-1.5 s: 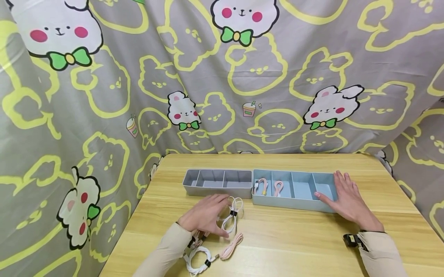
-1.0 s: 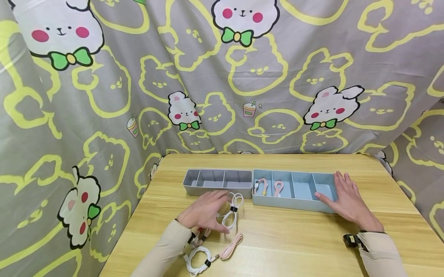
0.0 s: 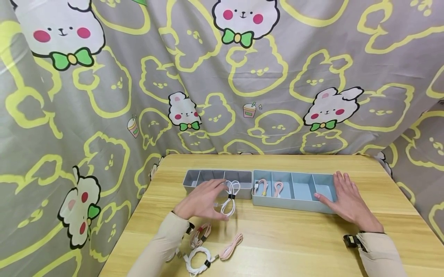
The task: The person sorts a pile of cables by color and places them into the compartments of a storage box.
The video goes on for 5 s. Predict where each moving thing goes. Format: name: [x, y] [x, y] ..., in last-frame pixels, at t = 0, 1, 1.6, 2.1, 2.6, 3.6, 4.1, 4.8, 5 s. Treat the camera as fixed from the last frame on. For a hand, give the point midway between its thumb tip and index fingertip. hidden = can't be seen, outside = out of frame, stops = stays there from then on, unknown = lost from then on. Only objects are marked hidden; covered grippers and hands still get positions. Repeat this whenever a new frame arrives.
white cable bundle with black strap: [231, 198] [232, 186] [234, 181] [235, 178] [235, 179] [236, 179] [235, 184] stops
left hand: [228, 204] [230, 191] [234, 186] [234, 185] [235, 185] [237, 184] [240, 183] [242, 178] [241, 175]

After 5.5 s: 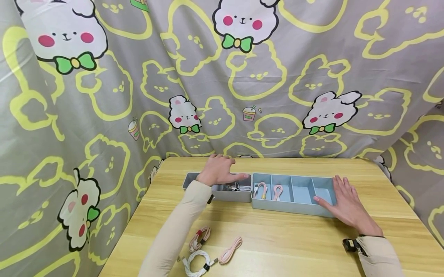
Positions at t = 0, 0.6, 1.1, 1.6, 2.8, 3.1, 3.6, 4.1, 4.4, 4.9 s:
left hand: [241, 172] [233, 172] [225, 177] [216, 182] [203, 199] [200, 206] [198, 220] [196, 233] [195, 238] [197, 240]

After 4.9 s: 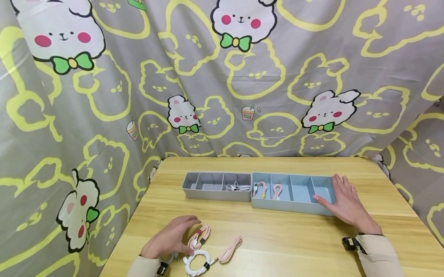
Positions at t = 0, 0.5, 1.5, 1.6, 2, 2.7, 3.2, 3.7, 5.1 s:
pink cable bundle with black strap and red plugs: [200, 236] [202, 236] [198, 236] [198, 235] [197, 234] [197, 231] [198, 227] [200, 223] [216, 207]
left hand: [197, 240] [205, 239] [200, 239] [200, 238] [199, 236] [199, 233] [199, 229] [201, 224] [218, 207]

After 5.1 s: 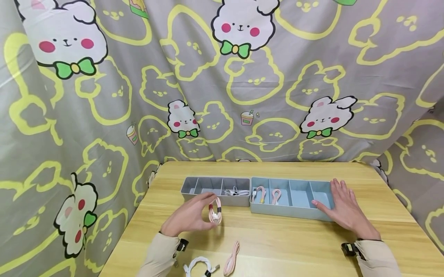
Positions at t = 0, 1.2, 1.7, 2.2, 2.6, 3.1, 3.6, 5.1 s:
pink cable bundle with black strap and red plugs: [215, 211] [237, 197] [248, 194] [257, 192] [265, 191] [273, 190] [281, 190] [295, 192]
left hand: [217, 212] [239, 198] [250, 195] [261, 192] [268, 191] [277, 190] [285, 191] [300, 194]

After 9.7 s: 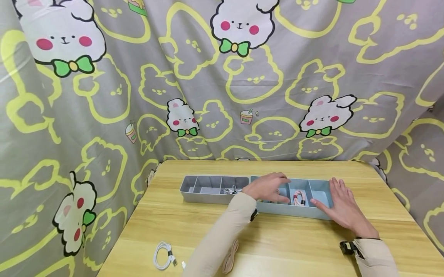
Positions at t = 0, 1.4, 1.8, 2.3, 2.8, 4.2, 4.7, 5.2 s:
left hand: [292, 193] [265, 194] [257, 197] [242, 201] [225, 204] [178, 232] [181, 248] [192, 258]

